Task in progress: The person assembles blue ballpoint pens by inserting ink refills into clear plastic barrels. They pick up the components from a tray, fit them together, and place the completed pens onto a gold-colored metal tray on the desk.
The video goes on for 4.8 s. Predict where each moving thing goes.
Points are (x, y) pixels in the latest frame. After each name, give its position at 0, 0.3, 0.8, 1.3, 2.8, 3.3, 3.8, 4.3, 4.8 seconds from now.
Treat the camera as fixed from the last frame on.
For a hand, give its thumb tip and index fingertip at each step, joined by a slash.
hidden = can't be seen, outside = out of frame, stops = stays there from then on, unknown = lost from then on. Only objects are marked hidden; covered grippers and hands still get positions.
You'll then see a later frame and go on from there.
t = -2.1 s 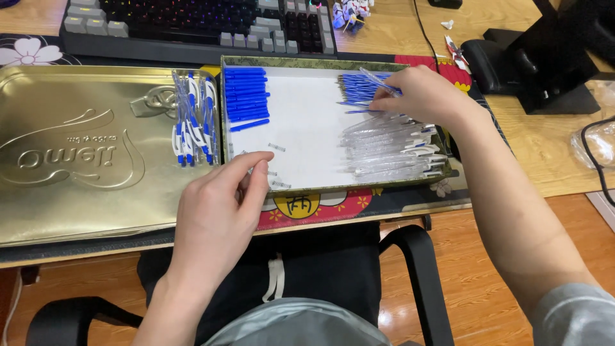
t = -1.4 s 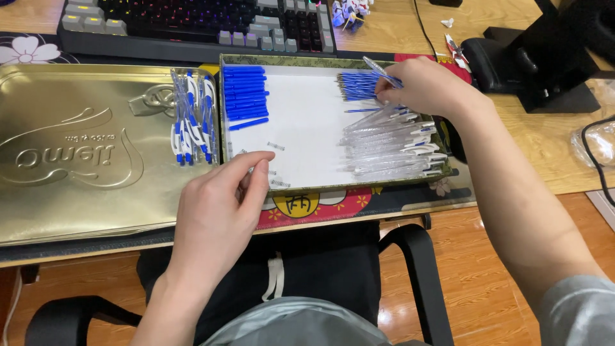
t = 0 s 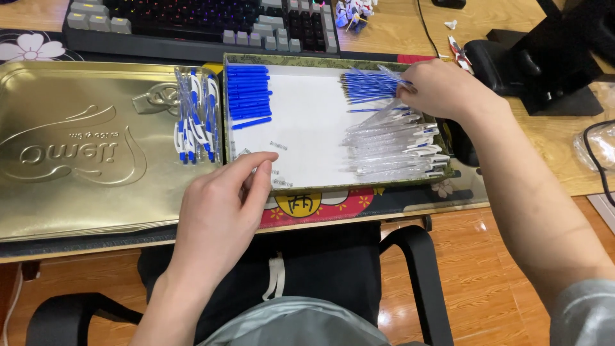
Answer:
blue ink refill: (399, 82) (396, 79) (393, 75) (405, 80) (445, 85) (457, 130) (438, 171) (455, 161) (457, 146)
clear pen barrel with white clip: (392, 75) (390, 73) (385, 68) (396, 74) (443, 95) (414, 142) (405, 177) (399, 176) (399, 176)
left hand: (265, 171)/(276, 162) (265, 171)/(276, 163) (265, 171)/(276, 162) (265, 171)/(277, 163) (267, 173)/(278, 163) (403, 160)/(402, 134) (378, 186)/(383, 179) (386, 180)/(383, 187) (249, 119)/(250, 103)
right hand: (403, 90)/(421, 100) (397, 91)/(415, 98) (396, 89)/(404, 92) (397, 98)/(404, 97) (431, 99)/(417, 57) (418, 125)/(419, 122) (412, 186)/(412, 180) (425, 175)/(426, 175) (443, 147)/(430, 156)

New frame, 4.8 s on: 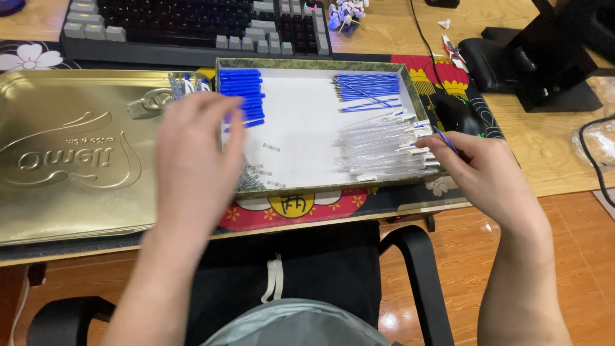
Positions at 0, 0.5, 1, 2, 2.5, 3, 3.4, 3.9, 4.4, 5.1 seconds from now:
blue ink refill: (448, 142) (440, 138) (437, 135) (370, 158) (345, 173) (348, 144) (381, 160) (370, 81) (232, 40) (248, 41)
clear pen barrel with white clip: hidden (177, 105) (158, 111) (236, 122) (265, 134) (288, 157) (318, 181) (337, 216) (340, 210) (297, 185)
blue pen plunger: hidden hidden hidden (198, 75) (216, 88) (278, 116) (328, 162) (306, 85) (229, 66) (231, 71)
left hand: (238, 120)/(240, 104) (190, 131)/(178, 115) (164, 134)/(161, 119) (235, 116)/(240, 99) (260, 124)/(268, 114) (294, 157)/(292, 136) (329, 194)/(320, 182) (345, 212)/(352, 205) (344, 217)/(352, 218) (300, 182)/(313, 164)
right hand: (433, 143)/(422, 153) (426, 140)/(410, 147) (426, 136)/(409, 141) (347, 139)/(323, 130) (317, 160)/(292, 143) (348, 131)/(309, 140) (332, 165)/(320, 158) (325, 96)/(332, 95) (250, 65)/(244, 67) (249, 65)/(251, 73)

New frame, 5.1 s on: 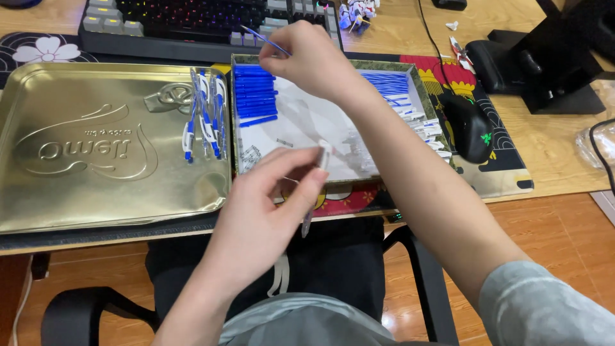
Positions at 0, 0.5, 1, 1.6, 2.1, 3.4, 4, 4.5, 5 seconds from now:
blue ink refill: (266, 40) (365, 138) (422, 10) (402, 29) (280, 151) (384, 68) (399, 69) (440, 70) (434, 101)
clear pen barrel with white clip: (317, 178) (284, 130) (343, 71) (383, 82) (263, 147) (376, 62) (380, 63) (398, 74) (393, 117)
blue ink refill: hidden (292, 133) (314, 144) (314, 121) (361, 168) (373, 91) (379, 100) stops
left hand: (321, 175)/(332, 159) (240, 131)/(240, 116) (314, 172)/(318, 175) (304, 177)/(312, 179) (332, 213)/(338, 221) (322, 193)/(337, 197) (324, 195)/(340, 201) (327, 202)/(345, 205) (324, 198)/(341, 200)
right hand: (266, 63)/(267, 71) (331, 151)/(317, 133) (370, 14)/(373, 23) (343, 39)/(330, 54) (270, 177)/(272, 178) (384, 80)/(384, 85) (390, 75)/(388, 83) (411, 89)/(408, 88) (412, 129)/(408, 119)

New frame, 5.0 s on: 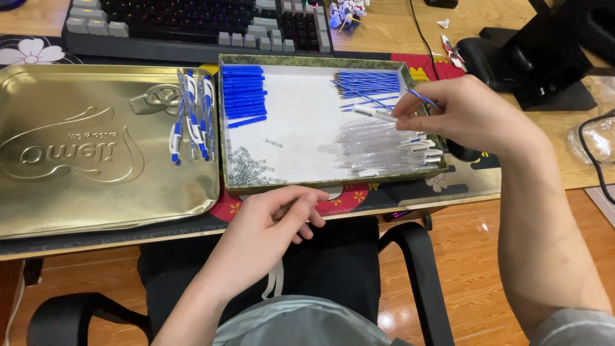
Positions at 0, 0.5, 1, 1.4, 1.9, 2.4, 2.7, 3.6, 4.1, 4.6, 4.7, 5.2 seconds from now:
blue ink refill: (423, 98) (413, 132) (421, 136) (424, 137) (428, 137) (432, 138) (433, 138) (439, 137) (470, 126) (450, 131) (453, 133) (472, 124)
clear pen barrel with white clip: (382, 115) (384, 164) (394, 159) stops
clear pen barrel with white clip: (177, 125) (177, 125) (177, 125) (177, 125) (177, 125) (177, 125) (190, 112) (192, 113) (186, 114) (185, 116) stops
left hand: (311, 198)/(330, 199) (356, 164)/(354, 144) (363, 163)/(359, 162) (242, 131)/(246, 123) (142, 141)/(133, 127) (203, 142)/(201, 124) (194, 140)/(193, 122) (203, 147)/(211, 133) (182, 145)/(183, 130) (188, 149)/(186, 135) (187, 148)/(188, 133) (181, 146)/(176, 137)
right hand: (401, 127)/(397, 116) (399, 162)/(399, 160) (406, 167)/(405, 164) (413, 167)/(409, 163) (416, 168)/(413, 165) (420, 168)/(418, 168) (421, 166)/(417, 167) (420, 159)/(417, 161) (446, 149)/(442, 146) (426, 156)/(425, 155) (429, 157)/(428, 160) (447, 141)/(443, 143)

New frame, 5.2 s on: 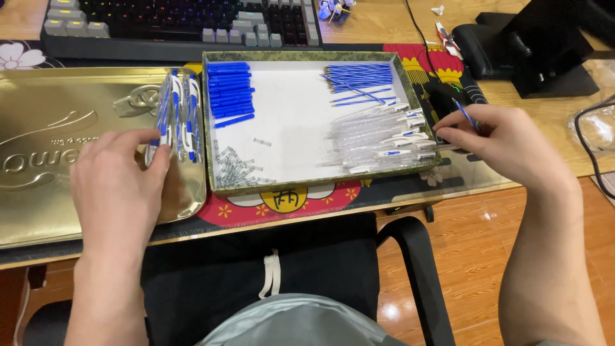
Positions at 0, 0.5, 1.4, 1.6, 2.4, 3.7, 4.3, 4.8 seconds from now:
blue ink refill: (466, 115) (511, 66) (329, 153) (336, 147) (345, 110) (231, 21) (238, 25) (334, 42)
clear pen barrel with white clip: (161, 117) (147, 124) hidden (191, 98) (235, 129) (290, 178) (217, 193) (201, 102)
blue pen plunger: hidden hidden (145, 77) (175, 83) (239, 98) (220, 60) (219, 65) (219, 65)
left hand: (166, 147)/(161, 138) (146, 146)/(133, 133) (222, 96)/(219, 89) (238, 106)/(231, 96) (276, 132)/(264, 117) (308, 185)/(319, 186) (263, 164)/(271, 132) (175, 135)/(180, 122)
right hand: (441, 134)/(437, 136) (483, 82)/(460, 100) (277, 133)/(251, 114) (280, 130)/(259, 120) (315, 112)/(289, 120) (242, 52)/(240, 57) (226, 53)/(236, 63) (258, 86)/(249, 73)

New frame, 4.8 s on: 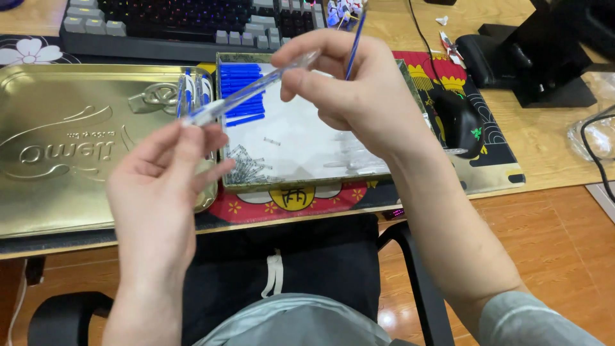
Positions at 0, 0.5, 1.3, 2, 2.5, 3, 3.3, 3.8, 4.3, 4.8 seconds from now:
blue ink refill: (356, 43) (310, 83) (264, 124) (304, 56) (357, 28) (377, 26) (360, 52) (363, 62) (403, 89) (410, 97)
clear pen barrel with white clip: (250, 90) (244, 102) (237, 115) (289, 75) (350, 13) (370, 17) (344, 43) (356, 50) (374, 105) (383, 154)
blue ink refill: (248, 93) (289, 106) (176, 66) (239, 95) (299, 78) (339, 67) (358, 62) (357, 73) (365, 80) (365, 80)
small metal spring: hidden (301, 66) (240, 151) hidden hidden hidden hidden hidden hidden hidden
left hand: (197, 129)/(200, 117) (278, 161)/(283, 166) (201, 137)/(209, 141) (224, 149)/(226, 147) (221, 148)/(231, 134) (220, 149)/(231, 137) (222, 152)/(236, 141) (215, 151)/(227, 140) (159, 132)/(169, 125) (185, 135)/(187, 124)

